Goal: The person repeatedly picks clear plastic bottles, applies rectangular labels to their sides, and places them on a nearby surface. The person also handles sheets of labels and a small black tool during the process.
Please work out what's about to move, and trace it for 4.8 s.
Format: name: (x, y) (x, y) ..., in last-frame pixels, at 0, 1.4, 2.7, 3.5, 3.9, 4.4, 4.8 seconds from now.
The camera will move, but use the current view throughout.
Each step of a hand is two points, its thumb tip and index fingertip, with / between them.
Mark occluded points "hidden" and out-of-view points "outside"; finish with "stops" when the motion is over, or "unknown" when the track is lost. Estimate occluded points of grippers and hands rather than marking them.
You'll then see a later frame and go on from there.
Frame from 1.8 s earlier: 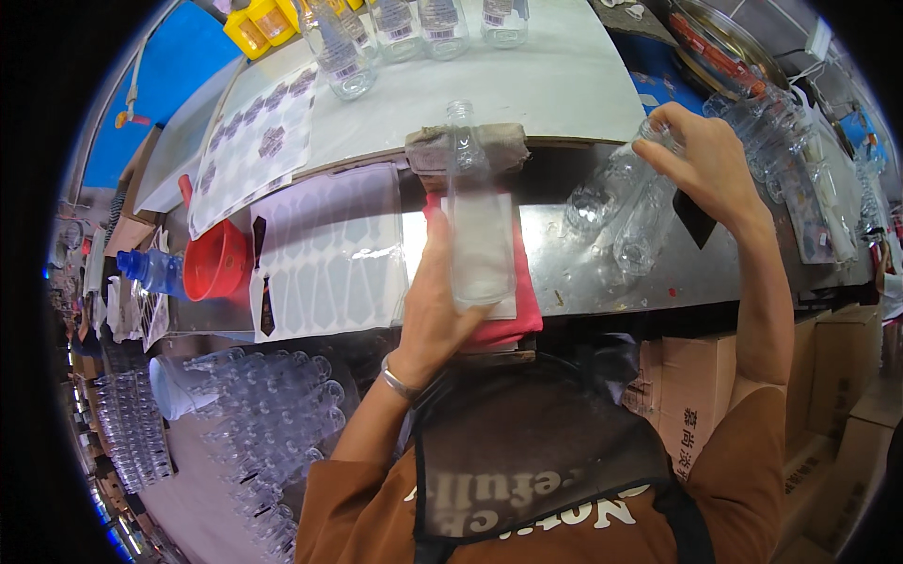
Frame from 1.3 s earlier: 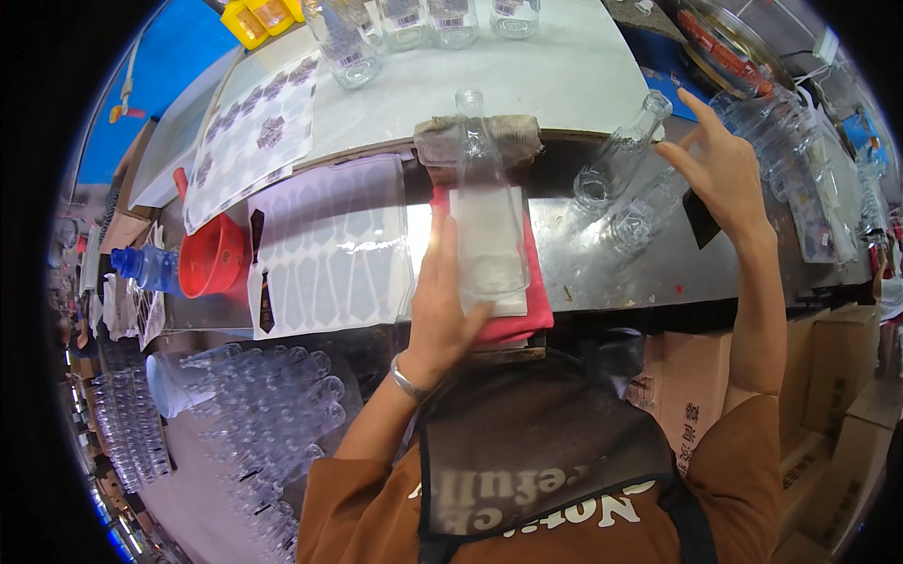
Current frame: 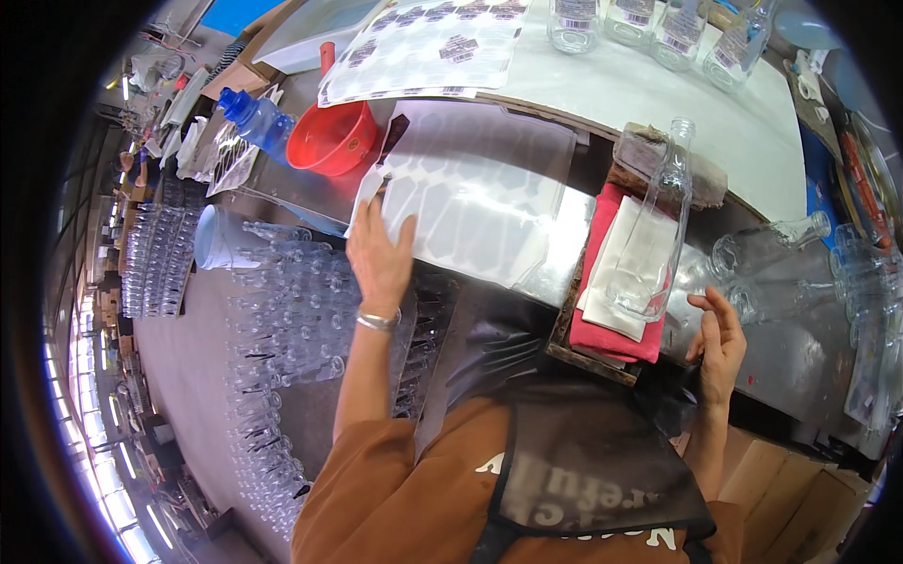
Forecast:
clear bottle: (656, 233) (639, 211) (632, 214) (634, 211) (628, 221) (624, 231) (623, 230)
black scraper card: (689, 375) (686, 300) (657, 352) (649, 356) (677, 344) (682, 298) (681, 291)
black tie-shaped label: (381, 192) (713, 256) (693, 251) (691, 245) (696, 254) stops
left hand: (420, 227)/(380, 197) (656, 275)/(675, 229) (629, 267)/(616, 205) (630, 259)/(624, 206) (632, 212)/(620, 186) (662, 170)/(642, 176) (661, 178)/(639, 176)
right hand: (703, 313)/(705, 286) (695, 218)/(680, 212) (658, 279)/(661, 247) (649, 272)/(658, 246) (707, 258)/(674, 252) (708, 268)/(683, 258) (703, 272)/(691, 255)

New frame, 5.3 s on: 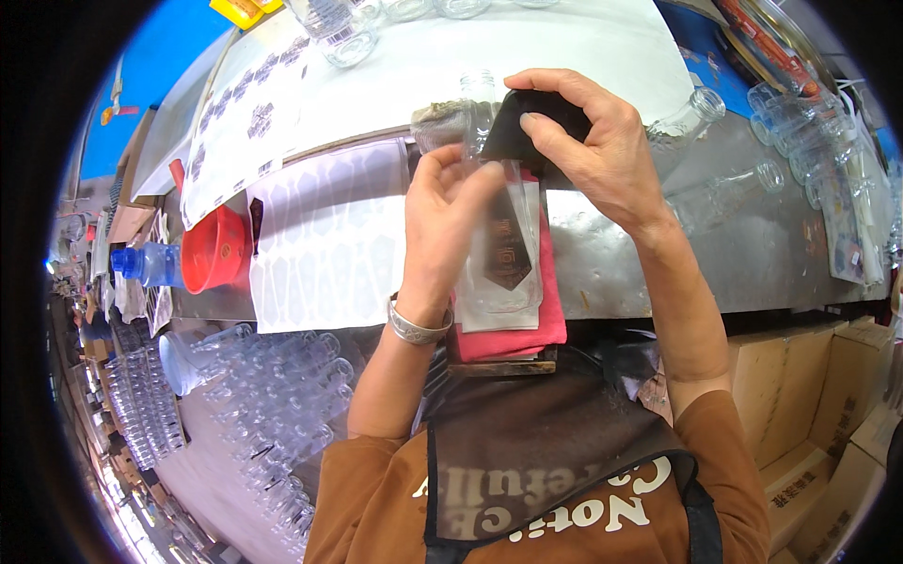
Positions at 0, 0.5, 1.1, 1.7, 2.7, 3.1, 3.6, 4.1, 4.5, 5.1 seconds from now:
clear bottle: (497, 211) (503, 210) (496, 210) (496, 207) (489, 198) (488, 203) (497, 208) (496, 205) (505, 200) (520, 197)
black scraper card: (531, 127) (518, 115) (583, 131) (507, 148) (504, 236) (563, 280) (492, 161) (550, 184) (598, 304) (625, 323)
black tie-shaped label: (504, 237) (510, 238) (503, 230) (511, 228) (491, 189) (490, 225) (505, 228) (502, 223) (510, 218) (522, 211)
left hand: (491, 163)/(472, 148) (494, 161)/(472, 148) (487, 137)/(472, 146) (507, 233)/(460, 174) (500, 304)/(442, 214) (495, 307)/(434, 215) (502, 307)/(438, 213) (504, 306)/(438, 216) (525, 312)/(440, 204) (264, 162)/(216, 155)
right hand: (536, 118)/(519, 87) (525, 109)/(500, 77) (585, 122)/(582, 85) (517, 137)/(490, 106) (530, 249)/(517, 228) (562, 302)/(545, 290) (496, 143)/(487, 114) (549, 193)/(540, 167) (585, 222)/(546, 246) (600, 262)/(600, 230)

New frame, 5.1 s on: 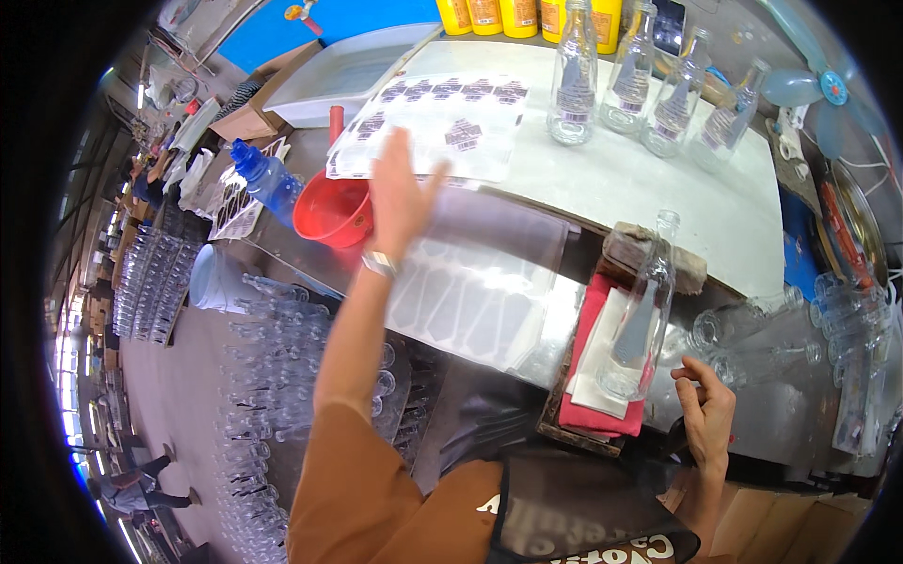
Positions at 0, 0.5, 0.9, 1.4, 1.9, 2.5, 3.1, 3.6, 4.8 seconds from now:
clear bottle: (642, 313) (642, 313) (634, 315) (629, 306) (627, 310) (627, 309) (627, 307) (632, 307) (608, 303)
black scraper card: (679, 434) (674, 432) hidden hidden hidden (671, 381) (689, 317) (683, 262) (700, 284)
clear barcode label: (370, 127) (381, 158) (466, 217) (636, 336) (632, 334) (629, 329) (627, 328) (634, 324) (603, 320)
left hand: (447, 172)/(405, 135) (404, 187)/(388, 158) (460, 231)/(464, 210) (624, 414)/(645, 354) (626, 349)/(650, 300) (628, 344)/(653, 297) (627, 346)/(652, 296) (627, 359)/(616, 261) (597, 385)/(597, 296)
right hand: (678, 383)/(685, 360) (678, 376)/(684, 355) (630, 404)/(659, 355) (619, 396)/(652, 350) (624, 398)/(652, 349) (698, 356)/(679, 347) (689, 326)/(694, 294) (677, 280)/(672, 245) (688, 305)/(692, 284)

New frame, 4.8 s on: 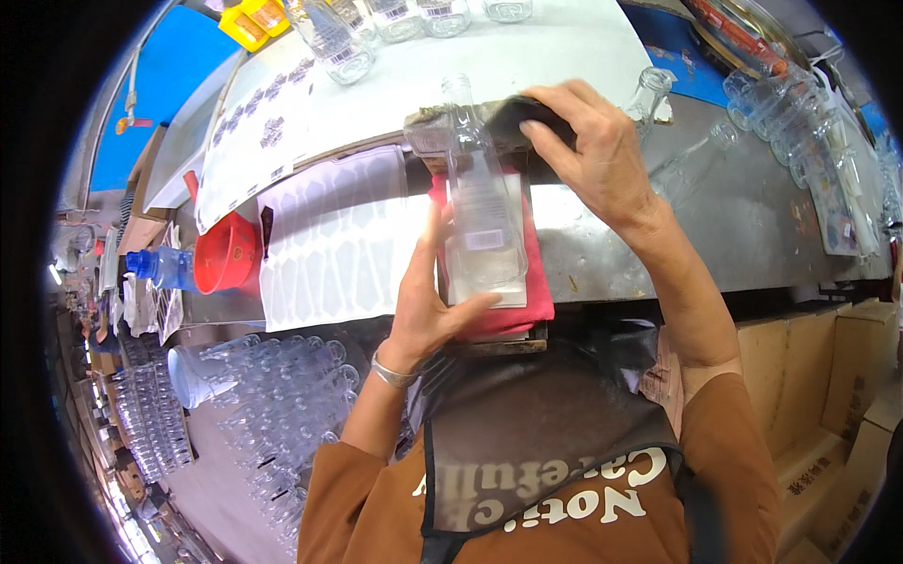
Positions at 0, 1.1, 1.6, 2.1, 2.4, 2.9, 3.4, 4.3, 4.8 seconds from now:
clear bottle: (477, 197) (378, 13) (391, 38) stops
clear bottle: (642, 110) (642, 110) (621, 140) (483, 197) stops
black scraper card: (525, 124) (669, 179) (655, 183) (574, 228) (549, 314) (550, 326) (588, 318) (584, 312) (580, 307)
black tie-shaped label: (267, 226) (267, 226) (267, 226) (267, 226) (267, 226) (267, 226) (267, 226) (292, 227) (337, 295)
clear barcode label: (481, 216) (385, 35) (393, 34) stops
left hand: (485, 284)/(430, 196) outside (438, 24)/outside (483, 198)/(470, 154) (480, 220)/(442, 172) (475, 222)/(456, 179) (331, 229)/(290, 218) (327, 224)/(303, 216) (354, 323)/(349, 308)
right hand: (525, 154)/(515, 129) (643, 87)/(661, 40) (644, 95)/(642, 77) (527, 141)/(530, 101) (513, 258)/(519, 209) (522, 270)/(526, 223) (577, 258)/(574, 223) (561, 246)/(558, 225) (560, 253)/(556, 228)

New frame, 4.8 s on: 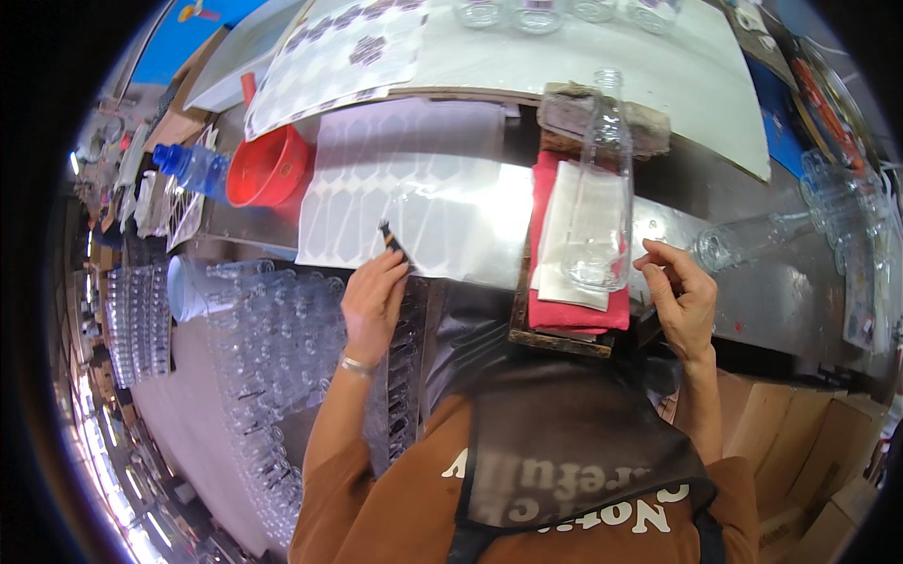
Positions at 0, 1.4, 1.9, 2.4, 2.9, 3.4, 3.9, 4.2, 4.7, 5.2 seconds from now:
black scraper card: (648, 324) (637, 313) (637, 310) (633, 320) (635, 320) (672, 257) (654, 117) (618, 132) (674, 119) (681, 176)
black tie-shaped label: (394, 244) (604, 208) (598, 205) (595, 202) (594, 204) (594, 208) (599, 218) (600, 219) (593, 214) (584, 217)
left hand: (401, 278)/(401, 261) (595, 211)/(611, 156) (597, 212)/(591, 139) (586, 242)/(566, 168) unknown
right hand: (644, 269)/(646, 244) (608, 243)/(624, 187) (613, 241)/(619, 192) (614, 248)/(617, 203) (614, 246)/(617, 202) (684, 200)/(655, 198) (652, 127)/(641, 92) (634, 114)/(621, 84) (674, 127)/(672, 97) (691, 165)/(686, 135)

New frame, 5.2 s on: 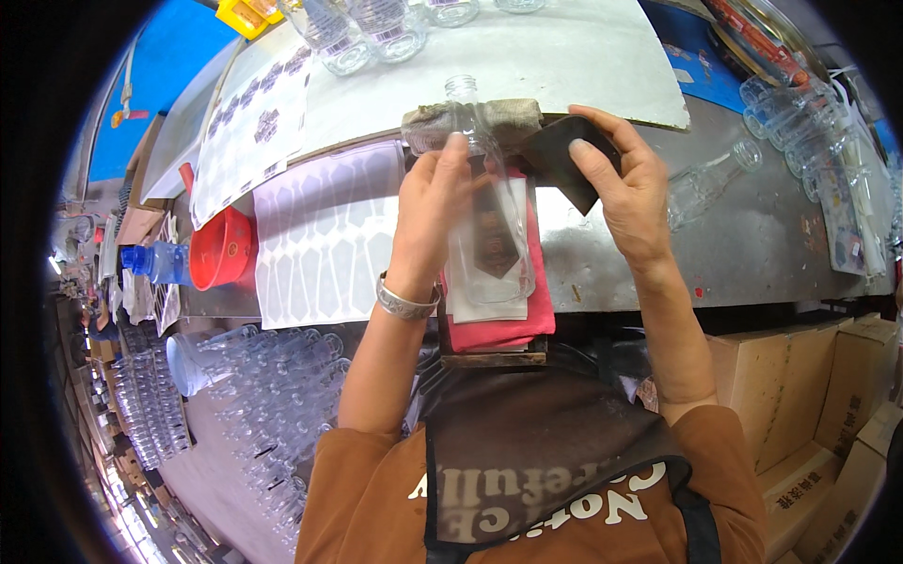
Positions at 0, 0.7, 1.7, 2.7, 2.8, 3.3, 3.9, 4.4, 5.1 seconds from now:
black scraper card: (567, 159) (466, 165) (537, 269) (537, 134) (496, 247) (585, 337) (605, 292) (599, 306) (614, 316)
black tie-shaped label: (491, 228) (493, 231) (491, 221) (497, 227) (493, 225) (473, 212) (481, 213) stops
clear barcode label: (250, 90) (250, 90) (250, 90) (250, 90) (250, 90) (250, 90) (252, 94) (242, 144) (256, 140)
left hand: (458, 138)/(475, 157) (432, 162)/(458, 157) (474, 258)/(448, 202) (514, 300)/(434, 206) (517, 291)/(434, 208) (511, 294)/(456, 216) (271, 102)/(253, 99) (264, 176)/(241, 156) (200, 204)/(205, 211)
right hand: (573, 144)/(565, 112) (480, 136)/(455, 111) (536, 258)/(514, 231) (515, 171)/(507, 150) (517, 272)/(511, 256) (536, 262)/(532, 237) (580, 229)/(574, 206) (573, 247)/(569, 217) (596, 259)/(593, 232)

